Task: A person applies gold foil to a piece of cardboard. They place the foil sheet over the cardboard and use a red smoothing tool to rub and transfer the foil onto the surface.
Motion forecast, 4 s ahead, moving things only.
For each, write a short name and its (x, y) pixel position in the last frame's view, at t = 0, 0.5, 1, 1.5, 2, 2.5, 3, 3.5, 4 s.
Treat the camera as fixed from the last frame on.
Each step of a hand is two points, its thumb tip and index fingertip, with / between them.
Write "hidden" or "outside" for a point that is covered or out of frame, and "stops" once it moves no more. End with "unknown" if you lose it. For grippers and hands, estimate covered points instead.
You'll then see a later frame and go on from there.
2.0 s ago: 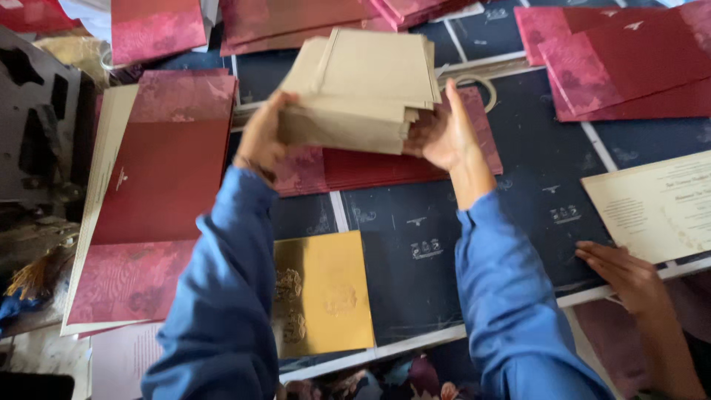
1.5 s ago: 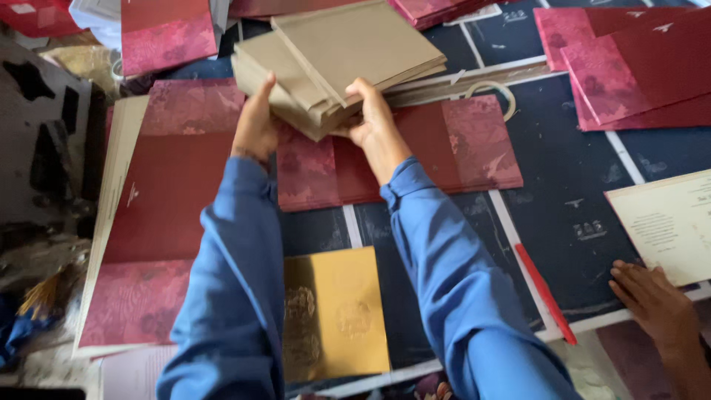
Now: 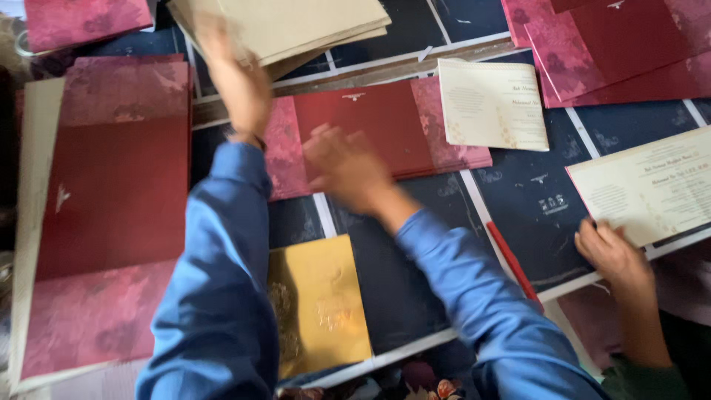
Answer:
small stack of red and pink covers: (367, 131) (365, 127) (364, 117) (383, 124) (380, 125) (383, 118) (383, 116) (381, 124) (373, 133)
cream printed invitation sheet: (492, 104) (492, 104) (492, 104) (492, 104) (492, 104) (560, 138) (552, 137) (567, 57) (567, 57)
left hand: (250, 60)/(220, 23) (267, 133)/(242, 120) (240, 101)/(233, 111) (215, 87)/(219, 106) (239, 85)/(221, 89) (251, 92)/(224, 95) (251, 100)/(224, 104) (250, 106)/(223, 109) (246, 117)/(219, 113)
right hand: (318, 183)/(312, 143) (490, 128)/(488, 125) (477, 97)/(496, 101) (496, 90)/(520, 66) (499, 87)/(503, 79) (564, 121)/(582, 101) (582, 110)/(594, 95) (530, 116)/(523, 99) (526, 103)/(520, 92)

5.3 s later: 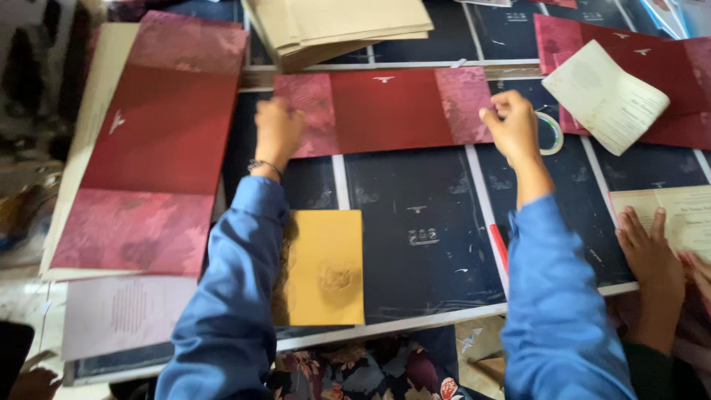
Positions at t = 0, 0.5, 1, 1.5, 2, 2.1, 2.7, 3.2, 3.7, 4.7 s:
large pile of red covers and cream sheets: (153, 142) (169, 136) (177, 137) (177, 130) (156, 134) (152, 135) (131, 155) (138, 152) (139, 153) (132, 146)
left hand: (299, 118)/(286, 112) (254, 220)/(240, 180) (117, 230)/(67, 226) (114, 199)/(92, 215) (52, 219)/(49, 229) (57, 226)/(35, 237) (180, 267)/(182, 245) (198, 262)/(176, 234) (189, 252)/(156, 232) (171, 237)/(145, 225)
right hand: (481, 113)/(492, 102) (435, 259)/(428, 253) (437, 256)/(430, 249) (438, 254)/(432, 247) (440, 252)/(433, 247) (439, 252)/(433, 246) (437, 253)/(431, 247) (436, 253)/(428, 248) (436, 253)/(429, 248) (269, 216)/(272, 197)

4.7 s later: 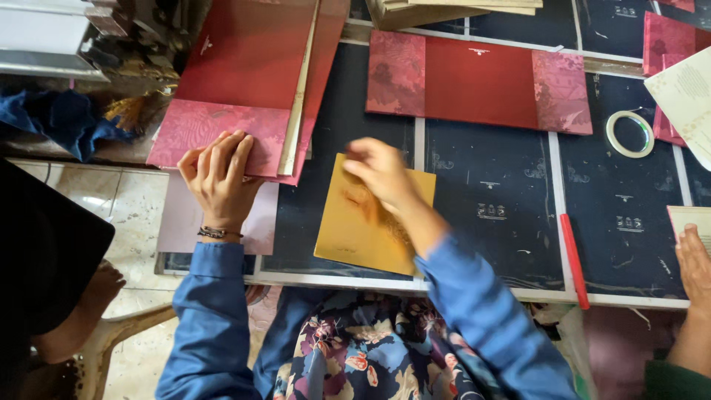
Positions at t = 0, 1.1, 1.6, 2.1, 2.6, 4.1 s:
large pile of red covers and cream sheets: (253, 64) (239, 56) (237, 55) (249, 51) (271, 65) (267, 74)
stack of white square cards: hidden hidden hidden (314, 136) (465, 170) (508, 205)
left hand: (267, 158)/(252, 139) (271, 154)/(243, 130) (271, 148)/(241, 124) (270, 146)/(248, 127) (278, 166)/(272, 148) (244, 173)/(256, 174)
right hand: (347, 161)/(351, 144) (268, 155)/(284, 145) (275, 131)/(288, 126) (314, 143)/(327, 139) (503, 195)/(518, 195) (547, 233)/(550, 229)

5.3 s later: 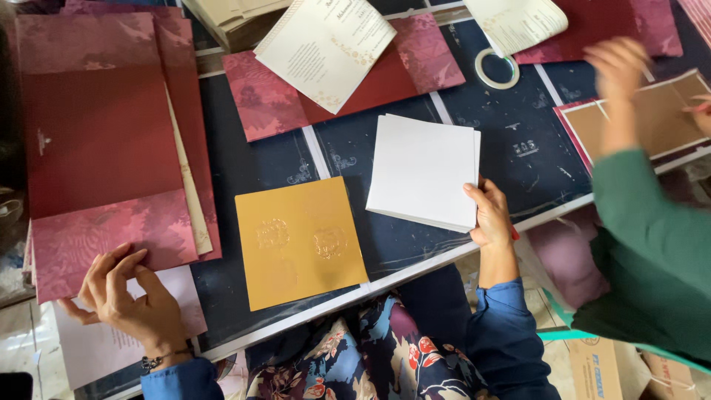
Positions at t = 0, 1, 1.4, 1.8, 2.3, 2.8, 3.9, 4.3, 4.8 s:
large pile of red covers and cream sheets: (111, 144) (112, 146) (112, 146) (111, 145) (110, 148) (142, 146) (130, 148) stops
stack of white square cards: (423, 172) (425, 173) (425, 174) (424, 174) (424, 173) (424, 173) (347, 229) (328, 243) (336, 243)
left hand: (136, 263)/(149, 257) (134, 263)/(149, 258) (136, 264)/(148, 257) (135, 264)/(147, 258) (136, 266)/(147, 258) (136, 267)/(149, 257) (286, 250)/(295, 241) (278, 256)/(283, 252) (292, 255)/(297, 249)
right hand: (465, 186)/(467, 182) (465, 187)/(467, 182) (466, 187)/(466, 182) (465, 188)/(466, 182) (464, 188)/(466, 180) (465, 190)/(467, 185) (411, 235)/(406, 217) (381, 238)/(389, 244) (378, 238)/(394, 225)

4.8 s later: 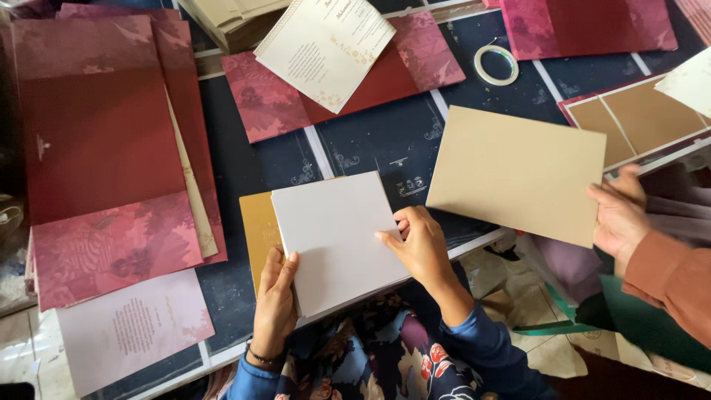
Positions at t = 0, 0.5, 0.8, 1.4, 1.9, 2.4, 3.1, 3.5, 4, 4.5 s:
stack of white square cards: (339, 241) (357, 230) (371, 218) (374, 224) (365, 234) (351, 241) (349, 244) (349, 243) (354, 239) (354, 236)
right hand: (380, 236)/(396, 222) (409, 223)/(427, 210) (435, 213)/(442, 206) (446, 218)/(453, 218) (428, 230)/(434, 226) (400, 238)/(409, 238) (397, 237)/(400, 234) (399, 238)/(404, 233) (407, 233)/(415, 229) (404, 228)/(412, 216)

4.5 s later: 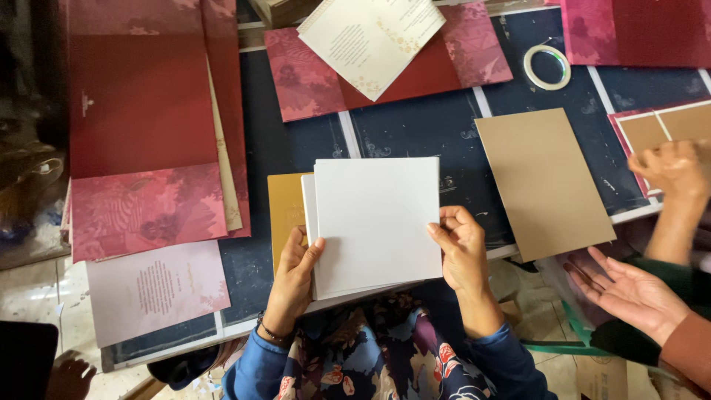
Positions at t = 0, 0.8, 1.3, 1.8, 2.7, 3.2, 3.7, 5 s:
stack of white square cards: (375, 226) (372, 220) (365, 223) (363, 226) (354, 230) stops
single tan cardboard sheet: (544, 183) (544, 183) (544, 183) (544, 183) (508, 175) (533, 167) (516, 149) (535, 157)
left hand: (320, 236)/(321, 227) (313, 237)/(313, 219) (307, 247)/(316, 240) (308, 248)/(311, 242) (294, 244)/(291, 239) stops
right hand: (427, 224)/(436, 213) (424, 220)/(437, 204) (417, 224)/(428, 209) (413, 228)/(427, 209) (516, 218)/(568, 206) (551, 232)/(570, 238) (531, 219)/(552, 213) (567, 226)/(572, 220)

